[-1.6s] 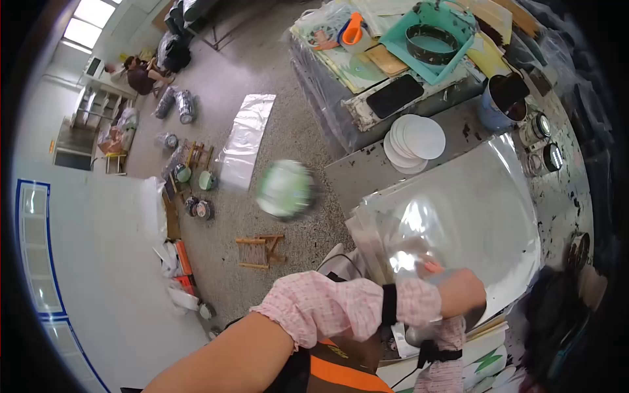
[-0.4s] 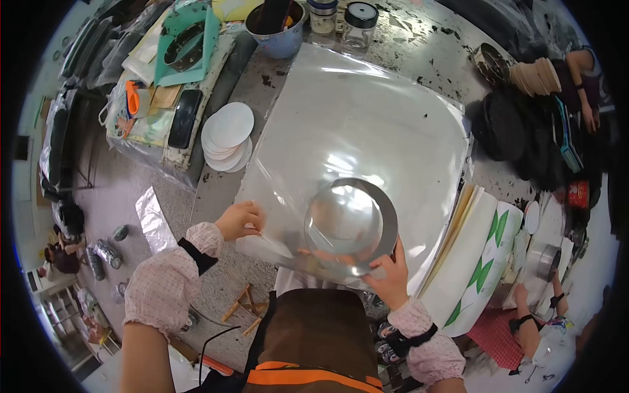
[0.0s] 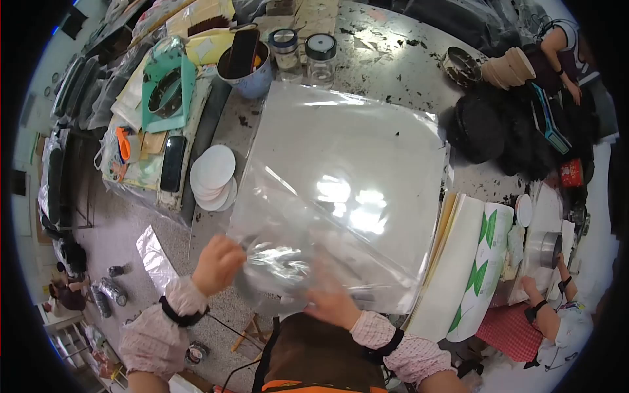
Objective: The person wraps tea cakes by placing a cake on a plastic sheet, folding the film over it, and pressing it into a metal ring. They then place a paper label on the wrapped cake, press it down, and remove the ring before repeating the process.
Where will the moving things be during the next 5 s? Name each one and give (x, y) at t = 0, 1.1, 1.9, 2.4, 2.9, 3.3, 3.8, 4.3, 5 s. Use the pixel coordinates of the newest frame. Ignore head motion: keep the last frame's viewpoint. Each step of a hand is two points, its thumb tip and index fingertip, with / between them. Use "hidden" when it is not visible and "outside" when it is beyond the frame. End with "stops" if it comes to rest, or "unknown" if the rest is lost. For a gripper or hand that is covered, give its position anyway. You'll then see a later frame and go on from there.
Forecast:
metal ring mold: (277, 272) (356, 193) stops
clear plastic sheet: (329, 221) (344, 193) (344, 193) (345, 194) (358, 192) (383, 171) (376, 171) (372, 173) (372, 173)
dark round tea cake: (480, 127) (482, 119) (355, 190) (347, 197) (352, 195) (361, 191) (361, 191) hidden hidden
stack of dark tea cakes: hidden hidden (477, 132) (477, 132) (477, 132) (477, 132) (494, 127) (366, 190) (364, 190)
left hand: (239, 262)/(242, 258) (211, 177)/(211, 179) (336, 227)/(337, 158) (333, 213)/(336, 179) (357, 210)/(369, 182) (369, 166)/(377, 145) (368, 147)/(369, 136) (325, 174)/(324, 164) (367, 200)/(374, 182)
right hand: (307, 305)/(310, 291) (478, 143)/(479, 128) (366, 224)/(372, 165) (358, 193)/(361, 172) (435, 129)/(444, 120) (477, 176)/(479, 179) (512, 158)/(504, 149) (399, 185)/(412, 176) (442, 188)/(431, 177)

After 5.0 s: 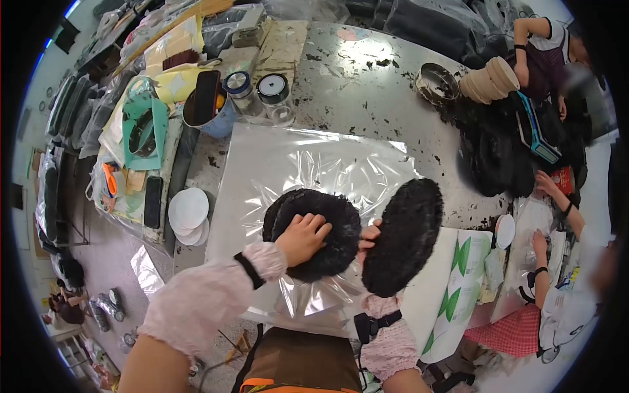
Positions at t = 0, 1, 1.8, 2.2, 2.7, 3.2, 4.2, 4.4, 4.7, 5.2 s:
clear plastic sheet: (314, 226) (314, 226) (321, 227) (313, 238) (311, 241) (312, 228) (313, 234) stops
round green paper label: hidden hidden hidden hidden (460, 305) (460, 305) (465, 301) (466, 300) (462, 304) (371, 265)
left hand: (320, 243)/(327, 226) (285, 230)/(287, 202) (315, 217)/(318, 206) (335, 303)/(335, 296) (287, 287)/(274, 270) (306, 238)/(293, 216) (324, 252)/(328, 216) (325, 252)/(329, 218) (324, 251)/(328, 218) (330, 254)/(326, 219)
right hand: (396, 230)/(383, 222) (296, 255)/(296, 217) (298, 248)/(300, 223) (297, 249)/(298, 217) (275, 362)/(266, 350) (314, 246)/(315, 230) (446, 308)/(453, 305) (455, 307)/(456, 309) (471, 311)/(471, 314) (356, 276)/(380, 245)

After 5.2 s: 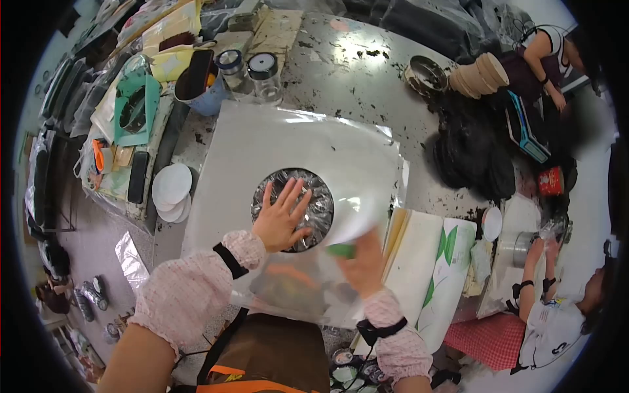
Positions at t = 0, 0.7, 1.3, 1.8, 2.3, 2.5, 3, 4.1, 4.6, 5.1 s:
metal ring mold: (293, 210) (293, 210) (295, 211) (293, 260) (259, 252) (266, 251) (261, 259) (291, 211) stops
clear plastic sheet: (293, 210) (293, 210) (293, 210) (273, 215) hidden hidden hidden hidden hidden hidden
clear plastic sheet: hidden hidden hidden (239, 213) (257, 214) (269, 212) (273, 213) (295, 209) stops
stack of dark tea cakes: (293, 210) (293, 210) (293, 210) (272, 215) hidden hidden hidden hidden hidden hidden
round green paper label: (352, 241) (286, 193) (284, 205) (265, 218) hidden hidden hidden hidden hidden hidden
left hand: (309, 229)/(307, 193) (290, 217)/(293, 185) (272, 183)/(273, 180) (296, 268)/(293, 262) (204, 257)/(203, 255) (200, 276)/(197, 272) (197, 272)/(198, 270) (179, 195)/(176, 191) (176, 196)/(174, 196) (171, 190)/(171, 188)
right hand: (337, 254)/(361, 220) (273, 228)/(272, 194) (268, 227)/(269, 197) (271, 248)/(269, 225) (277, 289)/(274, 262) (275, 293)/(277, 276) (272, 302)/(277, 294) (447, 219)/(446, 219) (468, 173)/(469, 178) (457, 163)/(461, 169)

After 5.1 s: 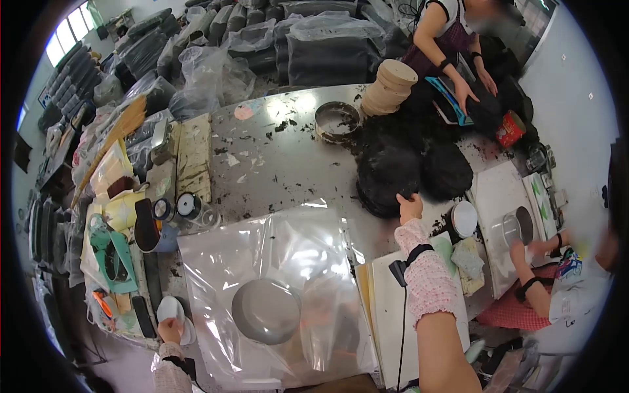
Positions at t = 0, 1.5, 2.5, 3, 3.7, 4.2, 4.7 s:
dark round tea cake: (390, 175) (259, 314) (262, 310) (244, 305) (244, 305) (244, 305) hidden
stack of dark tea cakes: hidden (383, 189) (383, 189) (372, 177) (367, 210) (251, 333) (252, 312)
left hand: (173, 321)/(173, 320) (259, 328)/(252, 288) (274, 320)/(271, 293) (250, 267)/(259, 270) (273, 338)/(268, 322) (198, 319)/(222, 306) (216, 318)/(218, 308)
right hand: (397, 194)/(405, 196) (281, 325)/(262, 288) (387, 249)/(389, 254) (383, 192)/(385, 199) (406, 213)/(393, 205) (273, 326)/(270, 300) (275, 304)/(284, 287)

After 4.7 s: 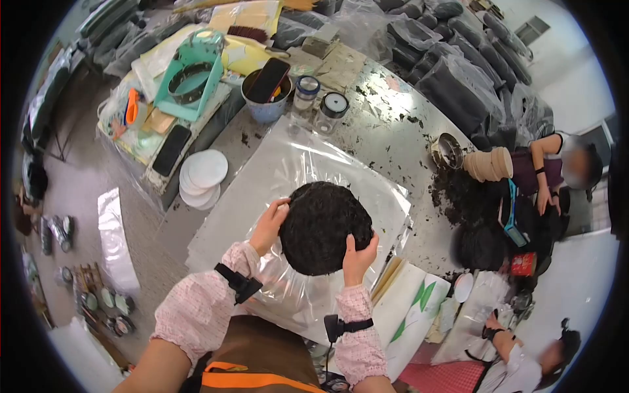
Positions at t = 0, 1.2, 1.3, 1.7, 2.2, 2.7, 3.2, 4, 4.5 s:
clear plastic sheet: (310, 226) (310, 226) (310, 226) (310, 226) (314, 238) (327, 232) (309, 238) (323, 234) (320, 233)
stack of dark tea cakes: (325, 228) (347, 243) (334, 238) (324, 237) (314, 237) stops
left hand: (288, 209)/(289, 201) (325, 239)/(330, 229) (309, 208)/(317, 204) (311, 224)/(322, 210) (320, 238)/(334, 231) (335, 262)/(338, 256) (272, 301)/(273, 282) (330, 246)/(330, 228) (326, 246)/(340, 222)
right hand: (351, 235)/(368, 229) (371, 249)/(368, 233) (362, 246)/(371, 229) (307, 241)/(319, 213) (305, 243)/(307, 229) (303, 238)/(312, 214) (243, 326)/(235, 315) (338, 249)/(350, 232) (326, 236)/(330, 230)

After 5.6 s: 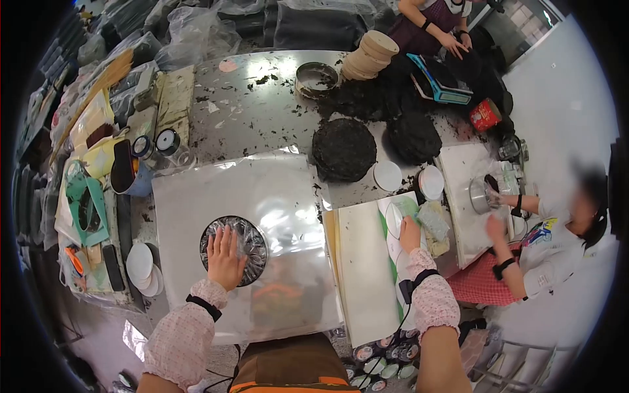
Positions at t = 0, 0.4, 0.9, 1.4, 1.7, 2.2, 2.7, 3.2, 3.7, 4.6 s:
metal ring mold: (234, 252) (234, 252) (234, 252) (234, 252) (237, 249) (263, 279) (228, 307) (229, 298) (232, 298) (237, 328)
clear plastic sheet: (234, 252) (234, 252) (234, 252) (234, 252) (234, 252) (189, 277) outside hidden hidden hidden
clear plastic sheet: hidden hidden hidden hidden hidden (225, 253) (225, 253) (235, 252) stops
stack of dark tea cakes: (234, 252) (234, 252) (234, 252) (234, 252) (234, 252) (189, 277) outside hidden hidden hidden
round green paper label: (398, 219) (460, 245) (227, 248) (230, 248) (233, 249) (200, 268) outside hidden hidden hidden
left hand: (243, 258)/(233, 232) (244, 257)/(232, 233) (246, 261)/(242, 240) (203, 255)/(205, 246) (209, 241)/(209, 235) (234, 275)/(230, 270) (198, 317)/(194, 312) (192, 328)/(188, 323) (195, 330)/(194, 328) (193, 329)/(192, 327)
right hand: (402, 222)/(403, 222) (417, 243)/(420, 234) (249, 280)/(245, 262) (219, 272)/(207, 245) (218, 271)/(206, 246) (235, 295)/(219, 278) (235, 318)/(227, 311) (257, 334)/(243, 312) (250, 329)/(250, 318) (258, 360)/(256, 350)

